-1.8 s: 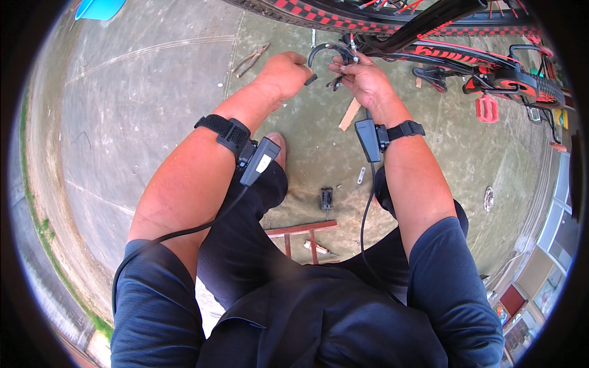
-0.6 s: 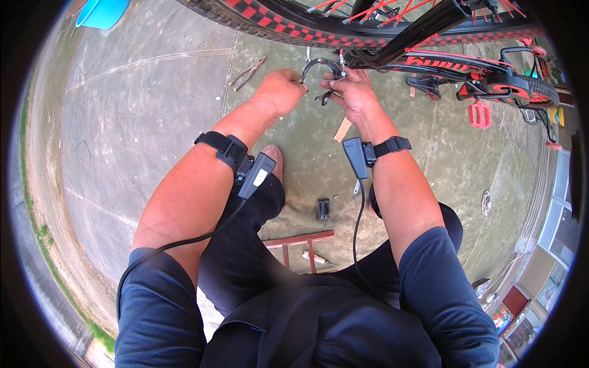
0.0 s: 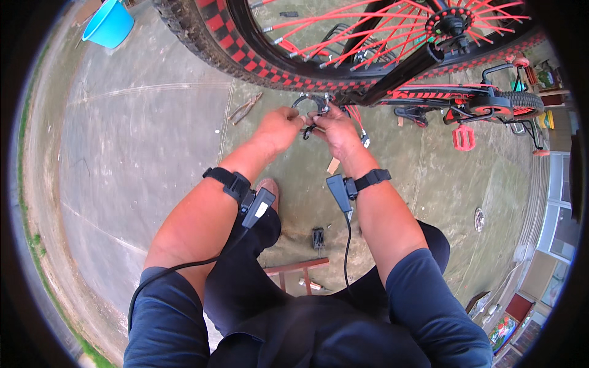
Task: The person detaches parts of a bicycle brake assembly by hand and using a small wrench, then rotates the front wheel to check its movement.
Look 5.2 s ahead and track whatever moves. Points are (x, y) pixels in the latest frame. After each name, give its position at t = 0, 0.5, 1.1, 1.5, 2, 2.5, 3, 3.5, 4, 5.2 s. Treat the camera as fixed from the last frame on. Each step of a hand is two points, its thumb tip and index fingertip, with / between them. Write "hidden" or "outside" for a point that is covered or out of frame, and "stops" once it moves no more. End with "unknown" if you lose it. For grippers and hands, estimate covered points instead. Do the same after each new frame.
black bicycle brake caliper: (313, 104) (289, 104) (291, 71) (292, 47) (319, 40) hidden hidden hidden (422, 71) (438, 71)
left hand: (302, 120)/(295, 115) (295, 108)/(288, 98) (286, 84)/(292, 73) (302, 54)/(302, 48) (326, 41)/(328, 36) (334, 38)/(337, 35) (282, 55)/(289, 56) (261, 128)/(264, 123) (277, 151)/(276, 144) (280, 165)/(277, 150)
right hand: (315, 118)/(315, 105) (301, 95)/(298, 92) (364, 162)/(357, 149) (387, 111)/(382, 102) (373, 83)/(370, 78) (379, 85)/(374, 77) (382, 82)/(380, 78) (388, 74)/(385, 63) (406, 71)/(400, 65) (419, 73)/(417, 80)

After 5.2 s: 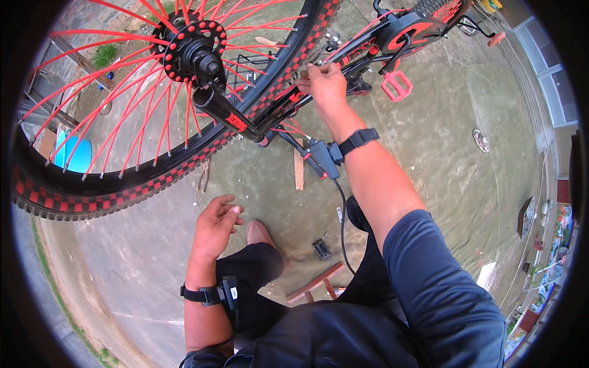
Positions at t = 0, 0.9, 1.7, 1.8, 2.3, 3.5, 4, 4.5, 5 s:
black bicycle brake caliper: (326, 48) (320, 59) (326, 55) (332, 58) (334, 57) (343, 84) (324, 123) (307, 132) (329, 95)
left hand: (236, 209)/(234, 198) (249, 205)/(245, 192) (244, 210)/(239, 196) (244, 210)/(238, 196) (246, 208)/(240, 192) (248, 209)/(241, 193) (249, 210)/(242, 195) (250, 213)/(242, 198) (249, 215)/(242, 200)
right hand: (309, 64)/(314, 70) (311, 72)/(313, 77) (310, 71)/(315, 75) (314, 74)/(321, 77) (312, 78)/(323, 66) (310, 81)/(326, 77) (294, 123)/(311, 117) (277, 144)/(294, 130) (307, 105)/(318, 92)

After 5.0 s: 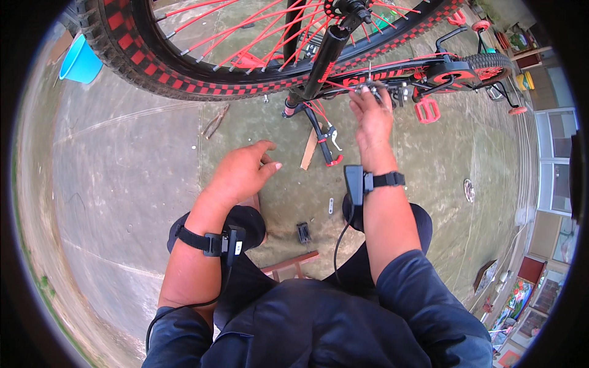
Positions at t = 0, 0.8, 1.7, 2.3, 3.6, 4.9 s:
black bicycle brake caliper: (385, 90) (387, 73) (394, 62) (393, 58) (351, 24) hidden
left hand: (275, 166)/(270, 148) (273, 168)/(269, 149) (271, 169)/(268, 152) (273, 170)/(270, 151) (237, 113)/(239, 109) (262, 38)/(265, 38)
right hand: (365, 89)/(373, 84) (374, 64)/(370, 64) (372, 65)/(383, 62) (373, 66)/(380, 59) (374, 41)/(349, 32) (356, 42)/(330, 40)

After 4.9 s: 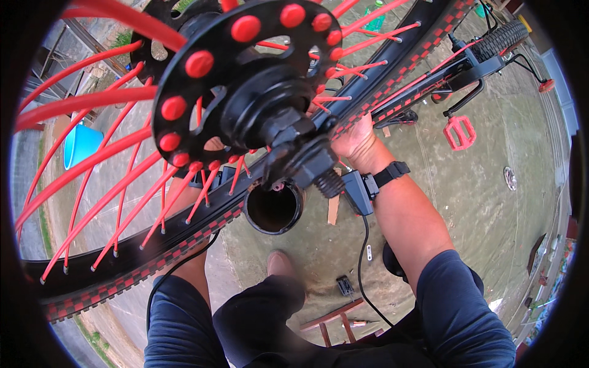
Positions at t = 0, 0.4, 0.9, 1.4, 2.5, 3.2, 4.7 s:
black bicycle brake caliper: hidden hidden (247, 119) (224, 212) (279, 239) (291, 240) (291, 234)
left hand: (236, 110)/(242, 104) (239, 110)/(244, 104) (234, 115)/(238, 110) (210, 202)/(208, 192) (269, 229)/(262, 226) (277, 231)/(274, 226) (273, 231)/(276, 223)
right hand: (351, 80)/(317, 91) (360, 78)/(315, 78) (359, 89)/(333, 94) (369, 114)/(339, 139) (416, 247)/(387, 233) (316, 244)/(322, 208) (295, 227)/(296, 214)

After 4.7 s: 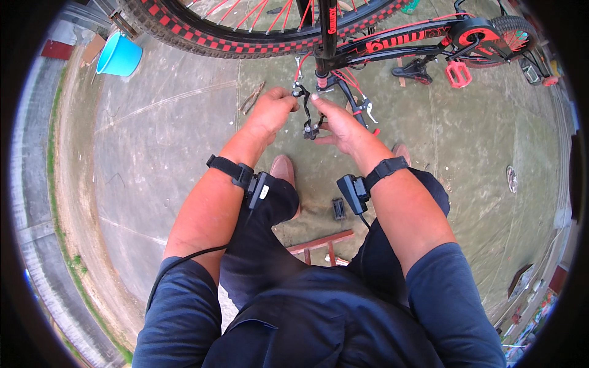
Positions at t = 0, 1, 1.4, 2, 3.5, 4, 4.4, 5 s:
black bicycle brake caliper: (307, 110) (307, 89) (304, 79) (308, 77) (301, 89) (298, 107) (301, 108) (304, 107)
left hand: (294, 101)/(297, 100) (296, 86)/(292, 82) (290, 81)/(283, 69) (297, 70)/(294, 62) (293, 82)/(293, 77) (257, 87)/(256, 80) (225, 212)/(225, 208) (279, 262)/(278, 258)
right hand: (314, 96)/(314, 102) (304, 95)/(303, 76) (305, 90)/(300, 73) (307, 89)/(303, 77) (304, 90)/(304, 91) (306, 101)/(309, 101) (312, 89)/(311, 95) (319, 80)/(313, 93)

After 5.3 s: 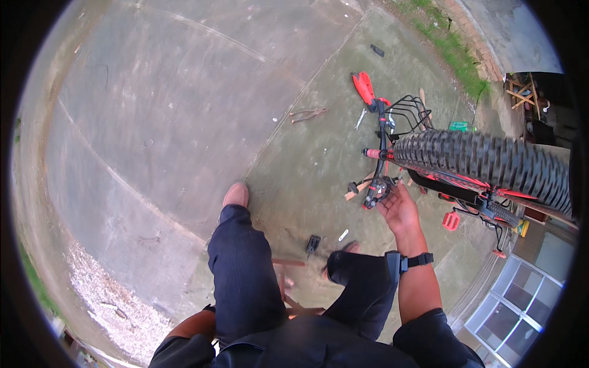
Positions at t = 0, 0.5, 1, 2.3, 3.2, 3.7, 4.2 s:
black bicycle brake caliper: (375, 189) (364, 179) (346, 163) (351, 137) (397, 95) (411, 102) (435, 116)
small red-brown wooden stool: (287, 281) (150, 285) (112, 164) (228, 126) (226, 135) stops
left hand: (242, 290)/(242, 284) (164, 334)/(161, 327) (92, 240)/(93, 231) (208, 68)/(210, 71) (403, 76)/(388, 82) (416, 103)/(412, 107) (438, 119)/(435, 122)
right hand: (400, 181)/(385, 183) (386, 196)/(383, 184) (369, 203)/(362, 197) (362, 146)/(361, 148) (412, 113)/(404, 109) (412, 109)/(409, 120) (371, 196)/(369, 193)

